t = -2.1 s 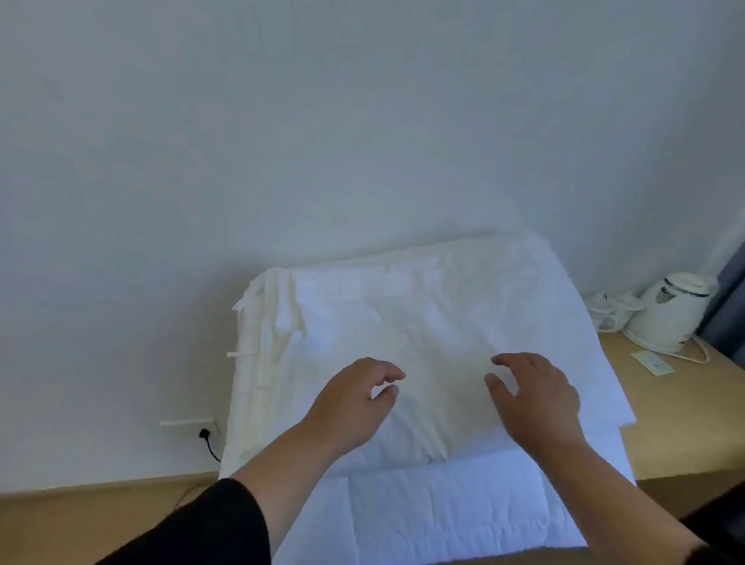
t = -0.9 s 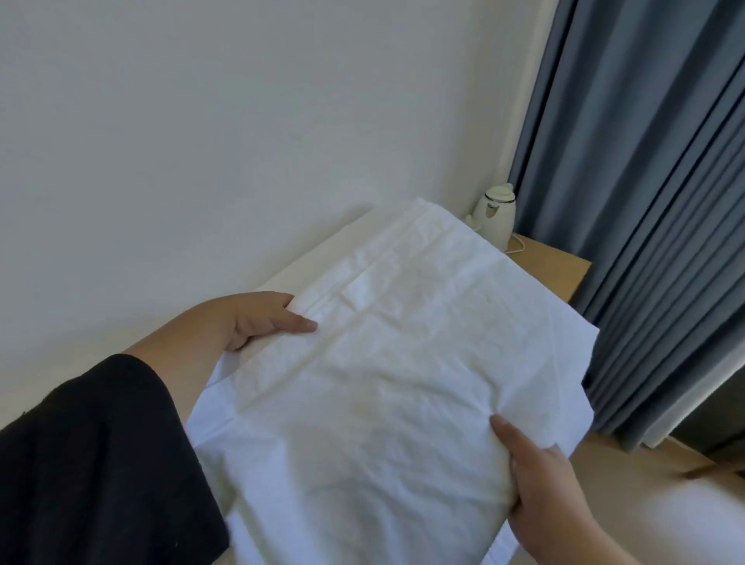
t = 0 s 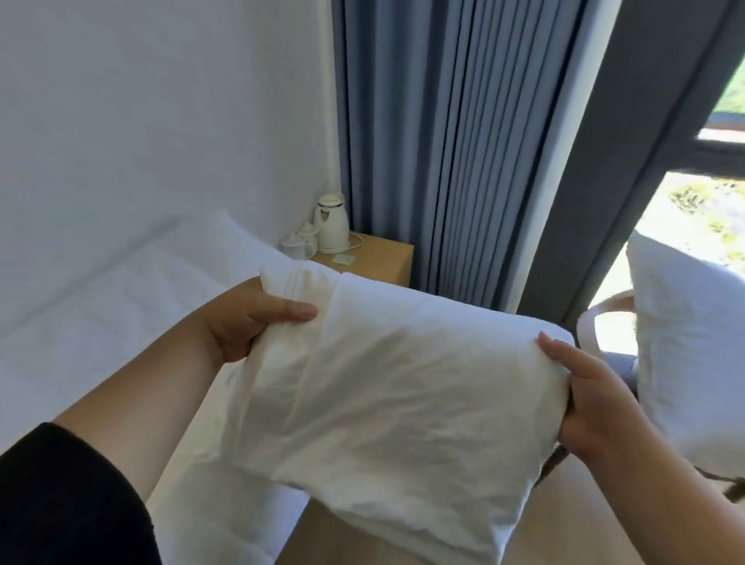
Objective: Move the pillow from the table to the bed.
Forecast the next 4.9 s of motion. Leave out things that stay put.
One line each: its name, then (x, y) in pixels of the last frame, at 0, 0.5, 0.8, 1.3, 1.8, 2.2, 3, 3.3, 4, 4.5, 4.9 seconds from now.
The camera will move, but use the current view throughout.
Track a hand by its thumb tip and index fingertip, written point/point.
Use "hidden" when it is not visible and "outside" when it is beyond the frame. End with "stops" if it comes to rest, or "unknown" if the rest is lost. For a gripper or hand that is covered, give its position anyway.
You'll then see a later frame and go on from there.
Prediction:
flat white pillow (folded linen): (402, 390) outside outside outside outside hidden hidden hidden hidden hidden hidden
left hand: (315, 326)/(333, 303) outside/(725, 485) outside outside outside unknown
right hand: (534, 335)/(533, 344) outside outside outside unknown

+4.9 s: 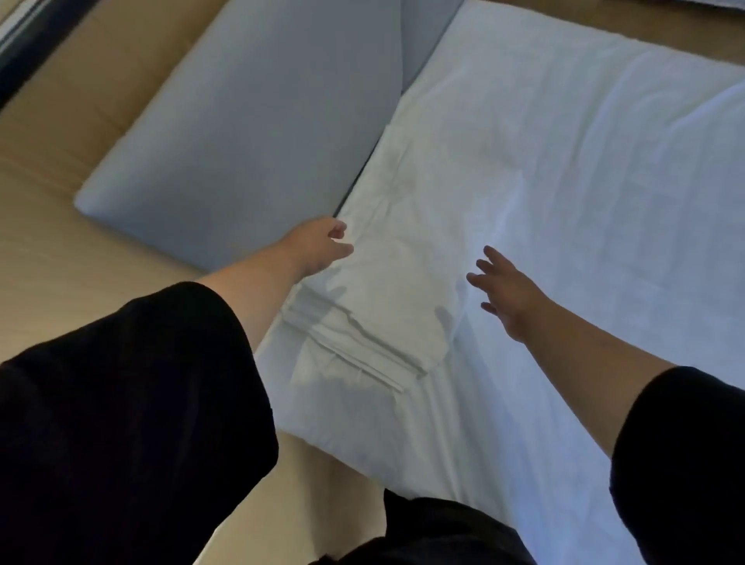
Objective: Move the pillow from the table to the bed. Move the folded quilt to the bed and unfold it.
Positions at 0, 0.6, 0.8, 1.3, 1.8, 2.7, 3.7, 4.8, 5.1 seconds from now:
left hand: (351, 247)/(342, 233) (372, 373)/(379, 337) (422, 512)/(440, 457) outside unknown
right hand: (469, 278)/(484, 250) (477, 440)/(496, 408) outside/(540, 553) outside unknown

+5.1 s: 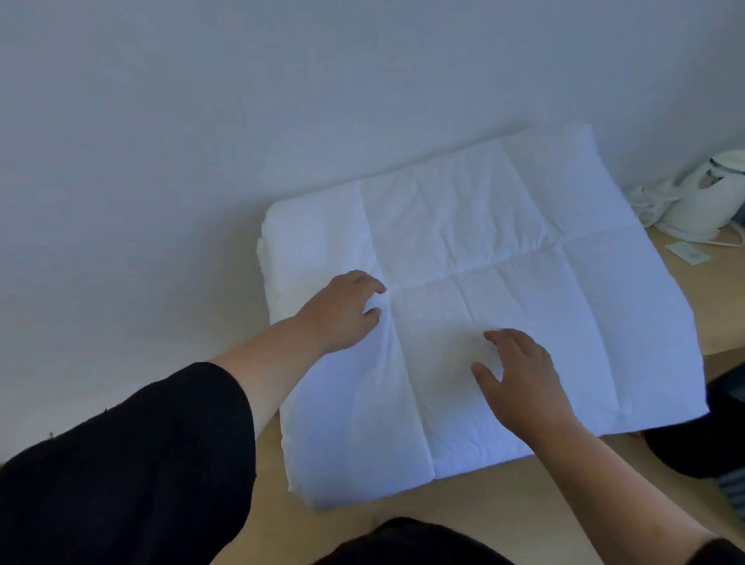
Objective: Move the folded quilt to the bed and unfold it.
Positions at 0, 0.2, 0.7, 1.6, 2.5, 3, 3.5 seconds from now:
white quilt: (477, 303) (477, 303) (458, 286) (448, 316) (480, 357) (450, 368) (440, 367)
left hand: (376, 306)/(380, 287) (379, 246)/(383, 228) (380, 203)/(377, 193) (391, 236)/(380, 223) (398, 278)/(390, 270) (402, 280)/(402, 272) (405, 282)/(407, 274)
right hand: (477, 365)/(488, 335) (461, 305)/(480, 279) (450, 296)/(465, 284) (444, 396)/(471, 444) (497, 424)/(543, 467) (471, 428)/(505, 459) (493, 410)/(476, 435)

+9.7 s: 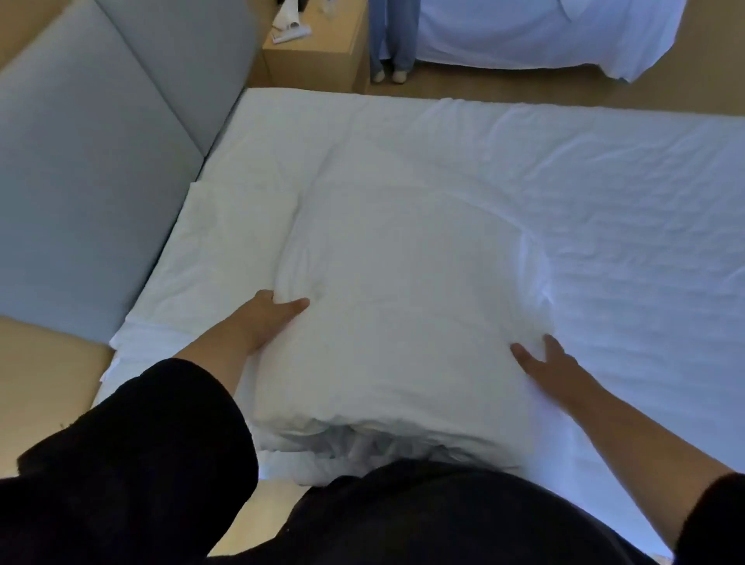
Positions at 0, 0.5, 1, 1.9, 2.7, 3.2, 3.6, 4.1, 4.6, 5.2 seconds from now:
white quilt: (407, 303) (398, 311) (450, 326) outside outside outside outside outside stops
left hand: (315, 296)/(280, 300) (297, 344)/(283, 347) (422, 366)/(412, 330) outside (737, 451)/(673, 401) outside outside outside outside outside
right hand: (507, 337)/(543, 335) (467, 408)/(495, 357) (459, 404)/(488, 348) outside outside outside outside outside outside outside

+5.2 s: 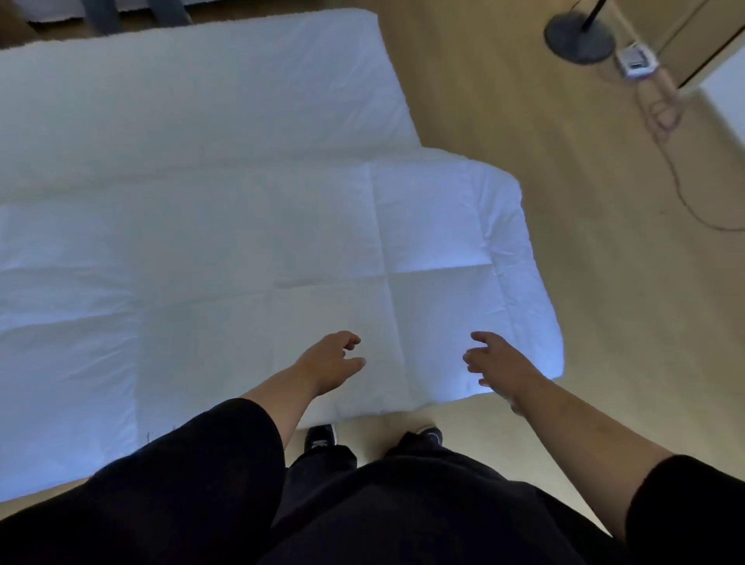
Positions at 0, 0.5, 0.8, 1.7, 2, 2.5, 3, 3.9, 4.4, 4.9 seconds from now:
white quilt: (256, 303) (256, 303) (256, 303) (396, 295) (402, 265) (365, 201) (306, 145) (269, 148) (259, 112) (195, 32)
left hand: (364, 358)/(359, 339) (538, 352)/(528, 336) (549, 331)/(524, 310) (538, 291)/(499, 291) (540, 232)/(528, 253) (516, 91)/(516, 112) outside outside outside outside
right hand: (464, 358)/(470, 336) (616, 397)/(614, 390) (600, 364)/(589, 371) (569, 278)/(541, 300) (592, 248)/(560, 245) (605, 72)/(562, 58) outside (398, 21)/(360, 1) outside outside

